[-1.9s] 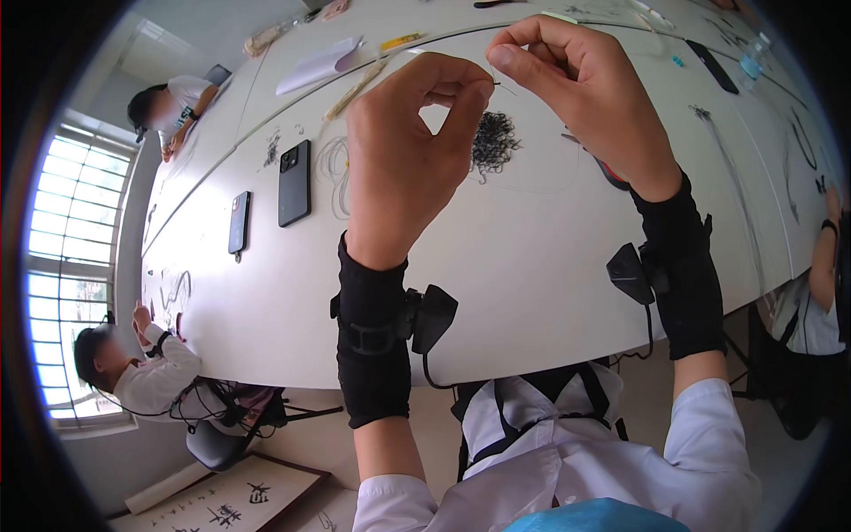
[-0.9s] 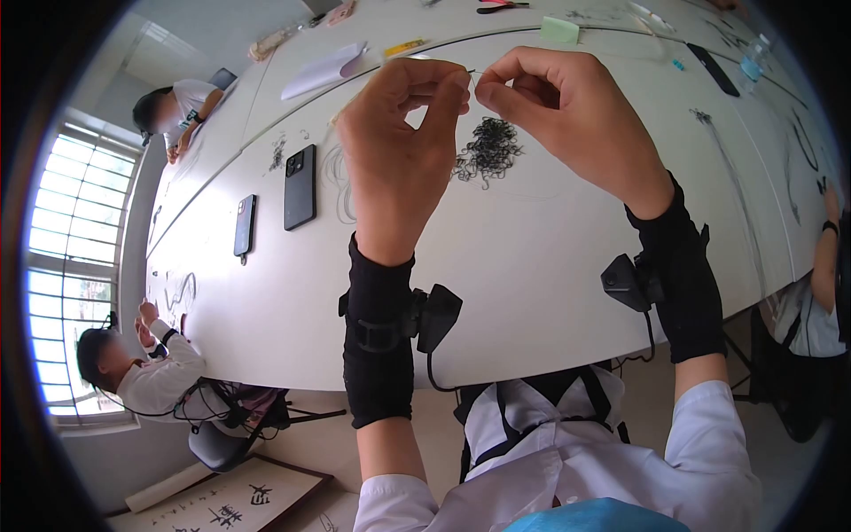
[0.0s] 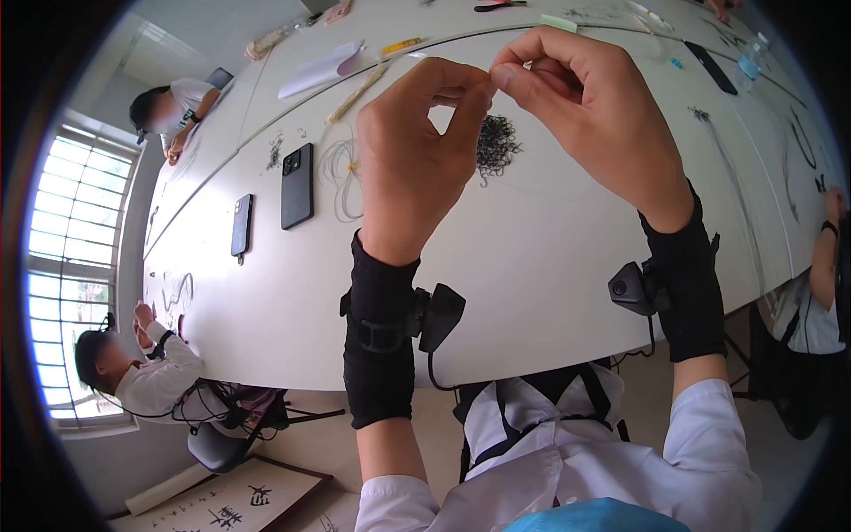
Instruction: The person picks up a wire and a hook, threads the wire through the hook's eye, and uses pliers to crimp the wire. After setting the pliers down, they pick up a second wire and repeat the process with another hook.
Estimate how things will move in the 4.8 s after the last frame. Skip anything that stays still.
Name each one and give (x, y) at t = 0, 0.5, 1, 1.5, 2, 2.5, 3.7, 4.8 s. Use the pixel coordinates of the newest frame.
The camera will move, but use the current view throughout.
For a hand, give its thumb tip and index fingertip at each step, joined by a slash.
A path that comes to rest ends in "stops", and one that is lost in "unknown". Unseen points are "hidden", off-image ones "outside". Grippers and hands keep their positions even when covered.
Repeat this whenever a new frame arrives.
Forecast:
small dark fishing hook: (491, 76) (474, 64) (477, 71) (460, 63) (460, 67) (479, 72) (499, 89) (473, 77)
thin clear wire strand: (483, 68) (486, 67) (473, 92) (462, 117) (469, 72) (481, 79) hidden (482, 55)
left hand: (483, 88)/(478, 84) (468, 72)/(459, 65) (475, 77)/(460, 63) (455, 70)/(450, 67) (453, 77)/(449, 77) (473, 81)/(466, 81) (488, 99)/(484, 93) (459, 73)/(468, 73)
right hand: (500, 77)/(506, 76) (490, 76)/(477, 80) (489, 64)/(488, 77) (474, 82)/(481, 80) (482, 96)/(487, 85) (491, 80)/(492, 84) (503, 78)/(498, 94) (488, 71)/(485, 94)

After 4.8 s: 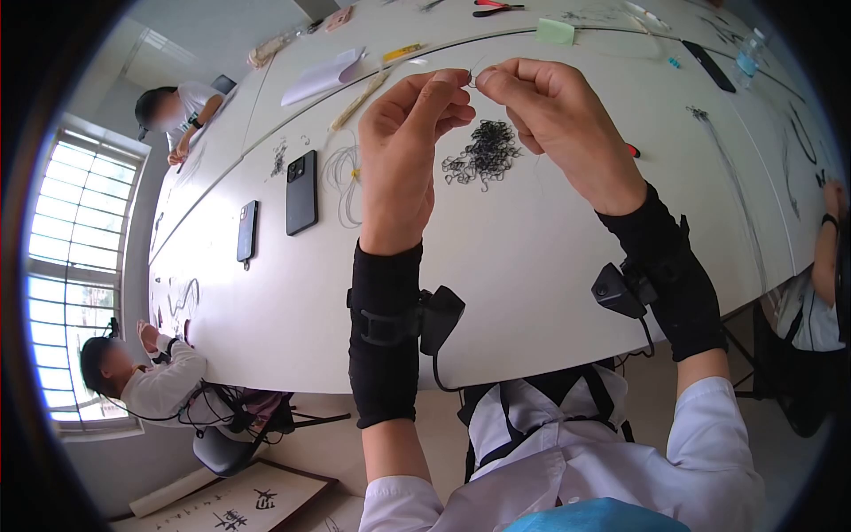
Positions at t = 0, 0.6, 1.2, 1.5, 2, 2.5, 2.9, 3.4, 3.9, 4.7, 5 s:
small dark fishing hook: (469, 85) (450, 89) (437, 77) (439, 75) (440, 70) (435, 72) (432, 74) (428, 76) (484, 69) (496, 94) (394, 59)
thin clear wire strand: (477, 64) (461, 98) (461, 96) (461, 97) (461, 99) (457, 89) (454, 82) (450, 73) (485, 99) (448, 112) (433, 118)
red and black pliers: (633, 152) (607, 149) (594, 147) (545, 94) (514, 98) hidden hidden (528, 34) (521, 31) (505, 63) (479, 76)
left hand: (455, 82)/(465, 81) (436, 81)/(450, 87) (424, 73)/(439, 81) (428, 72)/(438, 83) (430, 71)/(444, 82) (443, 84)/(447, 96) (451, 85)/(461, 94) (414, 73)/(427, 78) (463, 79)/(472, 72) (477, 122)/(477, 103) (394, 81)/(380, 75)
right hand: (484, 79)/(482, 101) (487, 107)/(488, 109) (599, 162)/(610, 143) (542, 114)/(557, 98) (501, 118)/(527, 98) unknown

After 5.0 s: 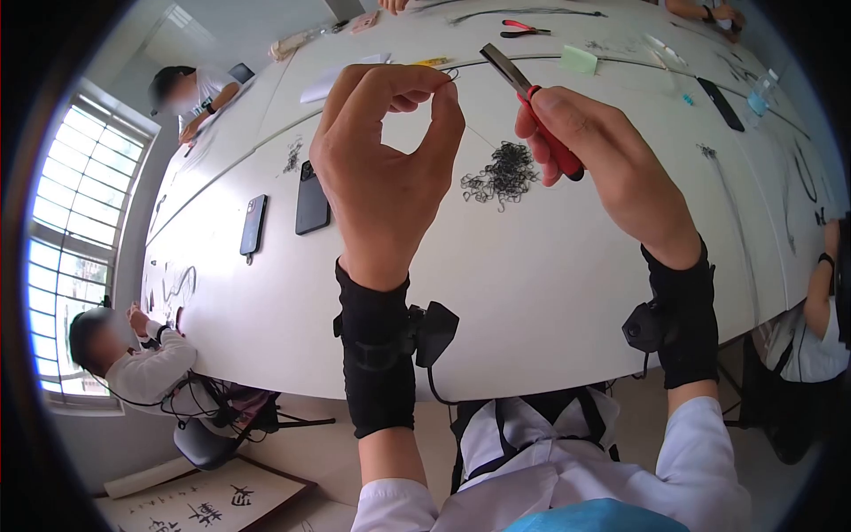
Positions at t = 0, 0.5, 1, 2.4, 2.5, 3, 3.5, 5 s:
small dark fishing hook: (452, 73) (446, 74) (447, 74) (447, 75) (447, 76) (529, 109) (539, 122) (461, 72)
thin clear wire strand: (481, 137) (472, 150) (473, 150) (474, 156) (475, 156) hidden hidden hidden
red and black pliers: (533, 104) (510, 117) (512, 116) (510, 120) (509, 120) (574, 78) (575, 79) (529, 122)
left hand: (447, 94)/(437, 86) (442, 91)/(428, 80) (441, 93)/(428, 80) (446, 94)/(430, 83) (445, 94)/(429, 83) (510, 123)/(507, 108) (518, 130)/(521, 114) unknown
right hand: (545, 93)/(529, 143) (515, 125)/(521, 170) (516, 124)/(518, 168) (510, 132)/(524, 174) (509, 132)/(523, 174) (552, 99)/(532, 90) (551, 105)/(539, 94) (530, 126)/(528, 171)

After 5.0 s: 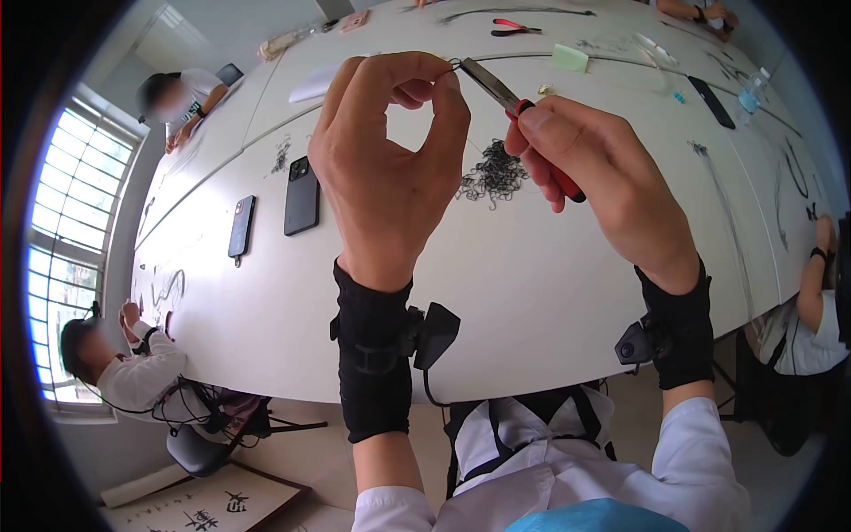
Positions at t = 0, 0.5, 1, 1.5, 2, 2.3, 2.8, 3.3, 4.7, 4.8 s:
small dark fishing hook: (455, 64) (456, 69) (457, 67) (537, 113) (534, 118) (532, 119) (531, 120) (539, 93) hidden hidden
thin clear wire strand: hidden hidden hidden (548, 206) (542, 211) (540, 211) (541, 211) (519, 102) hidden hidden
red and black pliers: (525, 114) (524, 111) (525, 105) (576, 79) (567, 84) (566, 83) (567, 83) (606, 70) hidden hidden
right hand: (526, 118)/(523, 165) (527, 118)/(528, 166) (535, 109)/(525, 154) (571, 102)/(534, 94) (562, 108)/(526, 100) (561, 110)/(525, 101) (562, 111)/(526, 101) (555, 100)/(560, 65) unknown

